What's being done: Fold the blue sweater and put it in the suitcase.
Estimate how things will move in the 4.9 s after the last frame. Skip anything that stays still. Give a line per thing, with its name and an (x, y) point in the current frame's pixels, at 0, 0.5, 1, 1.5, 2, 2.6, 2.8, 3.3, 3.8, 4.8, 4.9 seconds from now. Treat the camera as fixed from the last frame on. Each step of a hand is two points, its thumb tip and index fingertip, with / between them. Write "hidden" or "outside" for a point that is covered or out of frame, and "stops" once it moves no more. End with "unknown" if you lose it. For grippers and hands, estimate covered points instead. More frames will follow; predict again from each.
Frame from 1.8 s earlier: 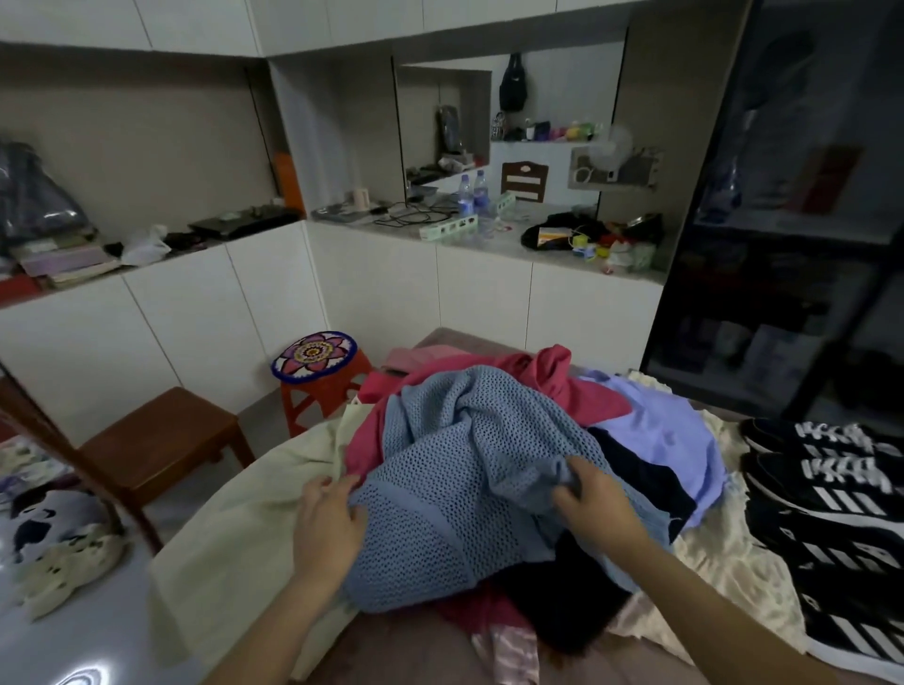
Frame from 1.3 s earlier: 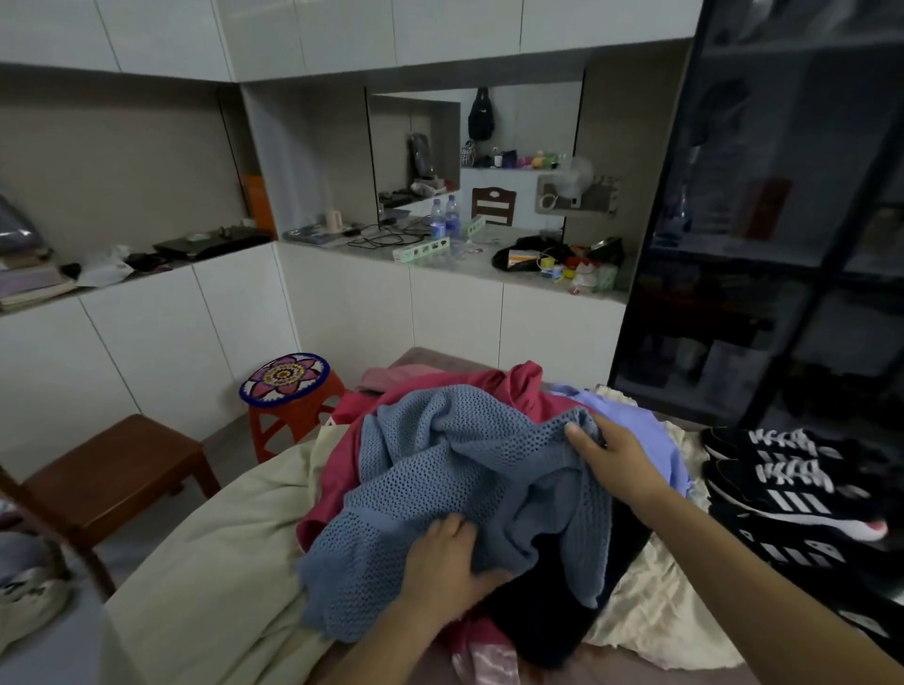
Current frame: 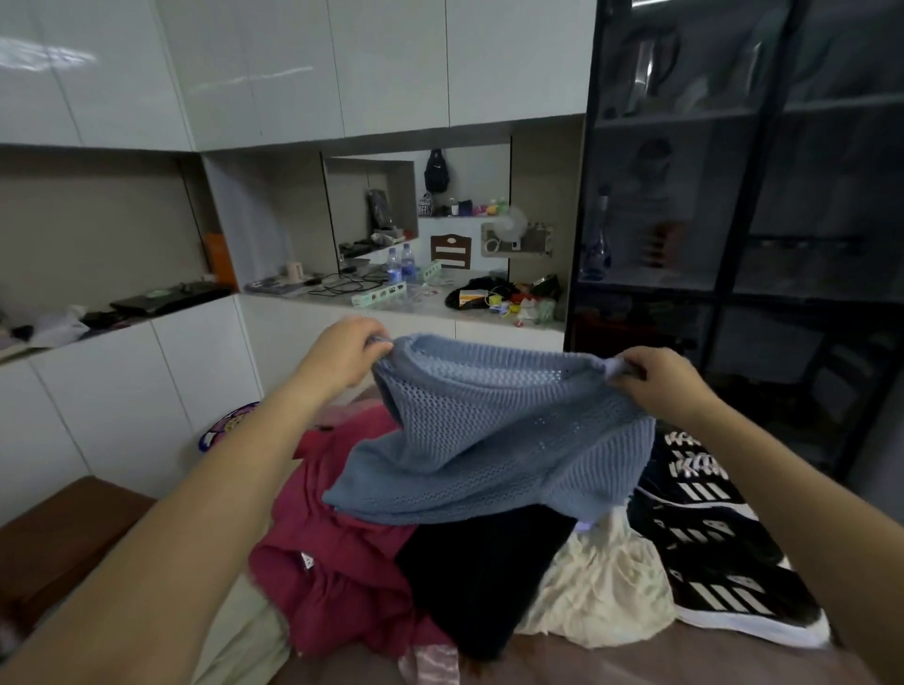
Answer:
blue knit sweater: (501, 431) (633, 466) outside outside outside outside outside outside outside outside outside
left hand: (388, 342)/(385, 342) (474, 288)/(449, 294) (580, 188)/(497, 186) (501, 526)/(484, 532) (439, 608)/(414, 575) (406, 656)/(395, 656) (429, 657)/(387, 632) outside/(442, 643) outside (516, 598)/(517, 557) (511, 597)/(510, 561)
right hand: (611, 374)/(611, 373) (819, 292)/(818, 294) outside (748, 516)/(739, 519) outside/(655, 628) outside (523, 669)/(516, 638) (493, 623)/(474, 613) (568, 591)/(550, 578) (656, 675)/(633, 636) outside/(637, 649)

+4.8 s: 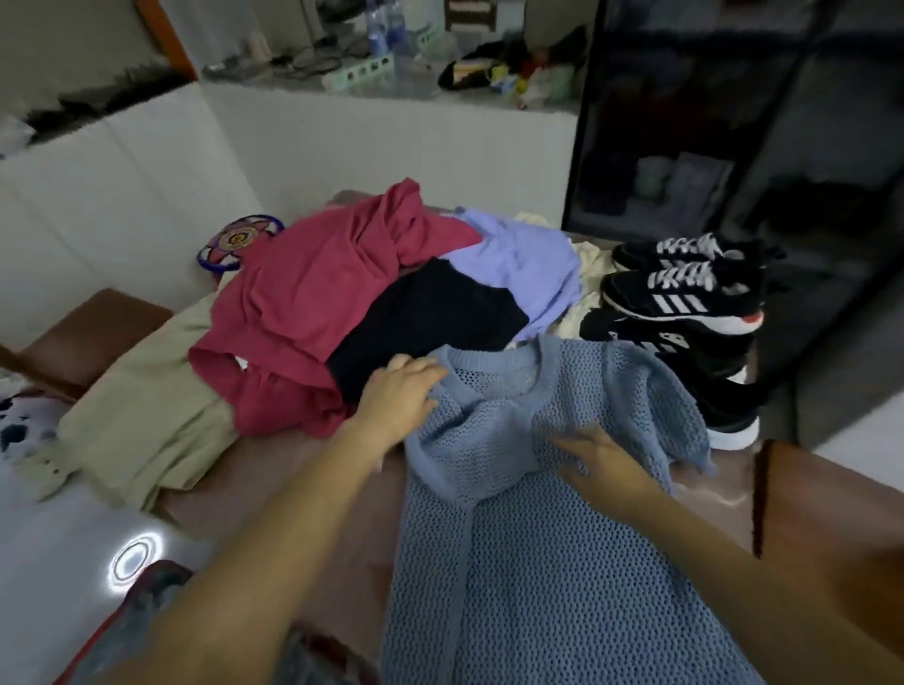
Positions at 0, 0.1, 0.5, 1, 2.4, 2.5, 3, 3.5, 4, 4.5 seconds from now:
blue knit sweater: (551, 530) (542, 525) (535, 528) (549, 534) (509, 550) (510, 544) (509, 548) (503, 542) (512, 574) (519, 599)
left hand: (436, 398)/(445, 362) (436, 396)/(442, 366) (387, 376)/(382, 364) (614, 364)/(622, 342) (518, 377)/(537, 382) (522, 380)/(531, 393) (476, 438)/(479, 394) outside/(429, 639) outside outside
right hand: (558, 464)/(549, 433) (553, 472)/(551, 443) (503, 475)/(509, 446) (676, 532)/(674, 510) outside/(595, 655) (613, 680)/(603, 646) outside outside outside outside

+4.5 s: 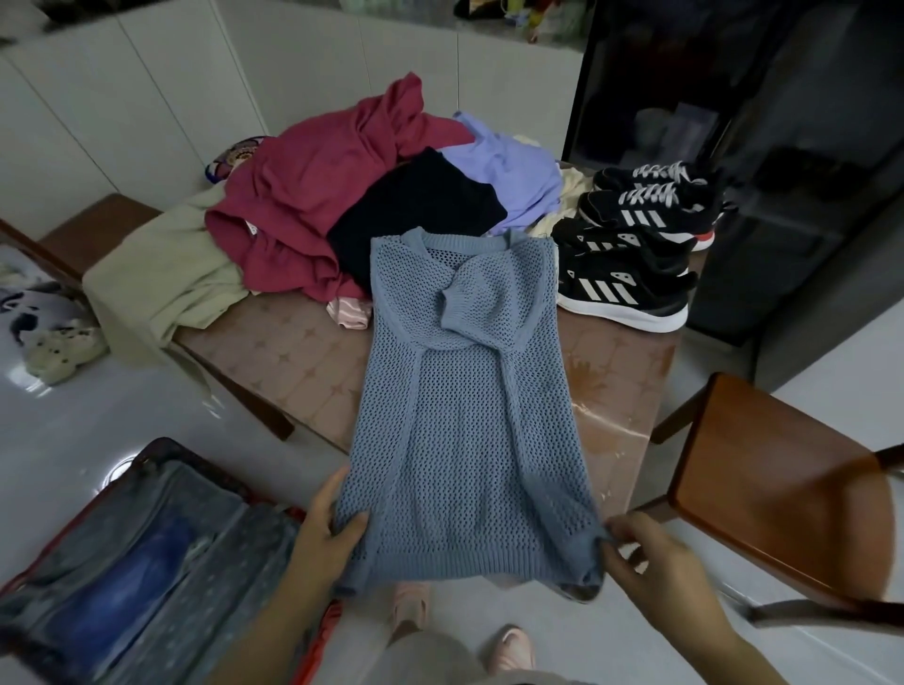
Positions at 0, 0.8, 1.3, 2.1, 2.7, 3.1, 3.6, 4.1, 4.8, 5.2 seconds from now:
blue knit sweater: (466, 410) (467, 412) (481, 453) (480, 424) (492, 441) (488, 395) (488, 403) (488, 399) (268, 497) (82, 658)
left hand: (364, 511)/(357, 470) (327, 556)/(368, 516) (379, 585)/(394, 588) (414, 539)/(397, 483) (382, 515)/(397, 501) (390, 346)/(385, 353) (407, 408)/(390, 399) (420, 392)/(396, 396) (180, 528)/(121, 504) outside
right hand: (601, 551)/(610, 547) (589, 596)/(569, 525) (607, 578)/(595, 575) (574, 516)/(576, 470) (620, 500)/(606, 486) (578, 346)/(583, 343) (559, 392)/(587, 381) (556, 384)/(569, 370) (332, 443)/(331, 412) (150, 591)/(170, 549)

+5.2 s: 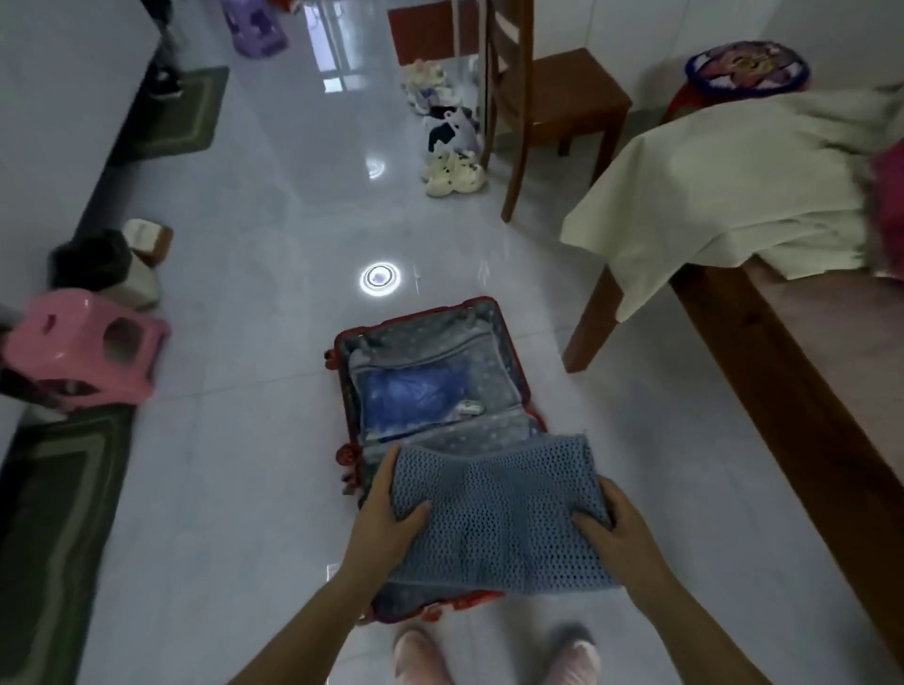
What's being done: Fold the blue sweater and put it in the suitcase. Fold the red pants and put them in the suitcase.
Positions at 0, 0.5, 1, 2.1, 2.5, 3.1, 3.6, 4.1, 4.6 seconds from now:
blue knit sweater: (497, 516) (430, 477) (426, 475) (419, 462) hidden hidden hidden hidden hidden
red pants: (890, 205) (890, 205) (890, 205) (890, 205) (890, 205) (890, 205) (890, 205) outside outside
left hand: (435, 497)/(396, 438) (391, 475)/(367, 451) (392, 479)/(369, 461) (421, 478)/(408, 462) (528, 390)/(523, 364) outside outside outside/(896, 150) outside
right hand: (570, 508)/(584, 473) (475, 468)/(476, 449) (462, 461)/(473, 449) (471, 474)/(477, 449) (710, 449)/(709, 408) outside outside outside outside

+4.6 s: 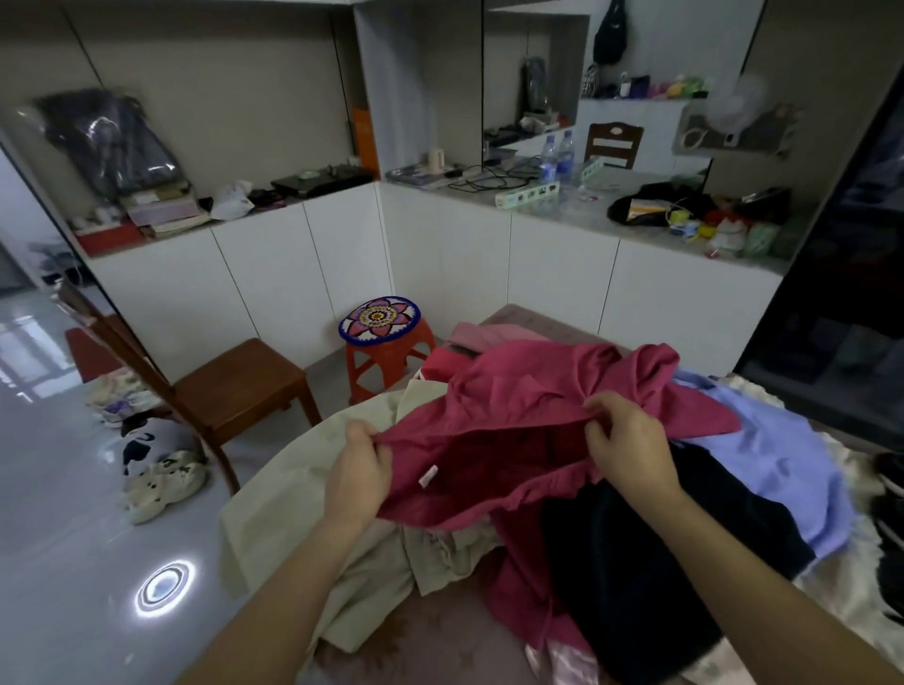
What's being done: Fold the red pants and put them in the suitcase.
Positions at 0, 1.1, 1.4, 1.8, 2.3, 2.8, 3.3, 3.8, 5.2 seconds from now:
red pants: (523, 431) (634, 443) (624, 414) (645, 399) (700, 416) (800, 565) (708, 613) (546, 590) (425, 555)
left hand: (382, 439)/(376, 435) (596, 338)/(598, 337) (542, 283)/(536, 232) (522, 310)/(526, 287) (626, 381)/(607, 344) (784, 419)/outside (836, 517)/(850, 472) (563, 590)/(560, 523) (214, 477)/(202, 370)
right hand: (597, 426)/(585, 407) (865, 441)/(855, 427) outside/(893, 436) outside outside outside outside (568, 674)/(555, 496) (361, 496)/(426, 342)

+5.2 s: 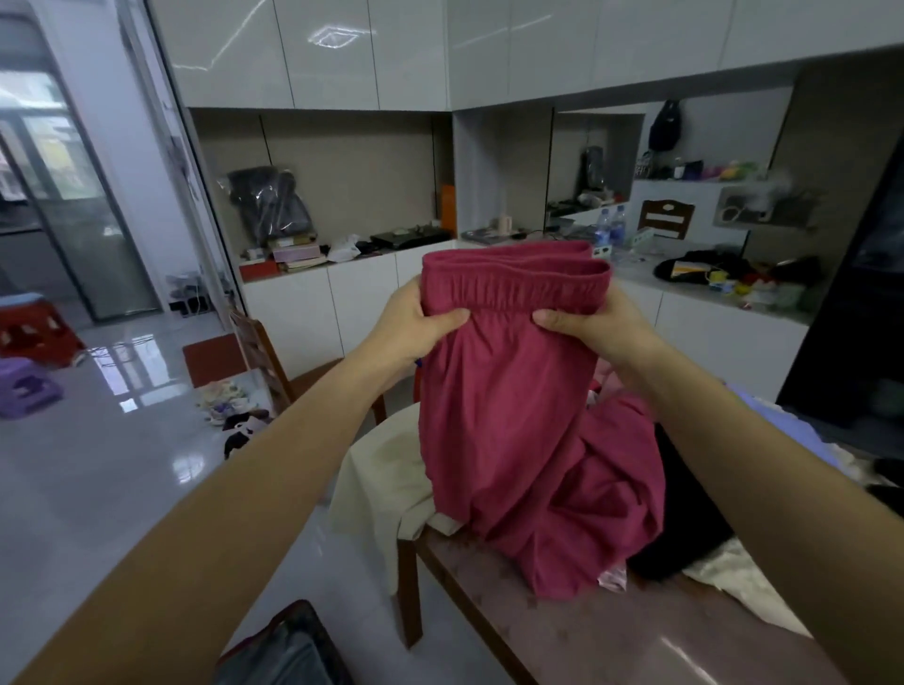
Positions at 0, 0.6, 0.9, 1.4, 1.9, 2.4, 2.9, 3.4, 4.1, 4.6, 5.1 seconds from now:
red pants: (523, 417) (627, 603) (687, 671) (318, 678) outside (358, 585) (251, 641) (255, 682) outside outside outside
left hand: (469, 314)/(458, 283) (558, 445)/(561, 422) (532, 574)/(535, 538) (148, 529)/(161, 555) (126, 682)/(154, 623) (220, 626)/(246, 628) (126, 570)/(156, 585) (153, 565)/(172, 598) (220, 603)/(261, 566) (102, 614)/(116, 576) (150, 665)/(160, 674)
right hand: (529, 315)/(548, 276) (611, 450)/(620, 363) (731, 430)/(703, 366) (334, 333)/(326, 322) (25, 277)/(69, 228) unknown

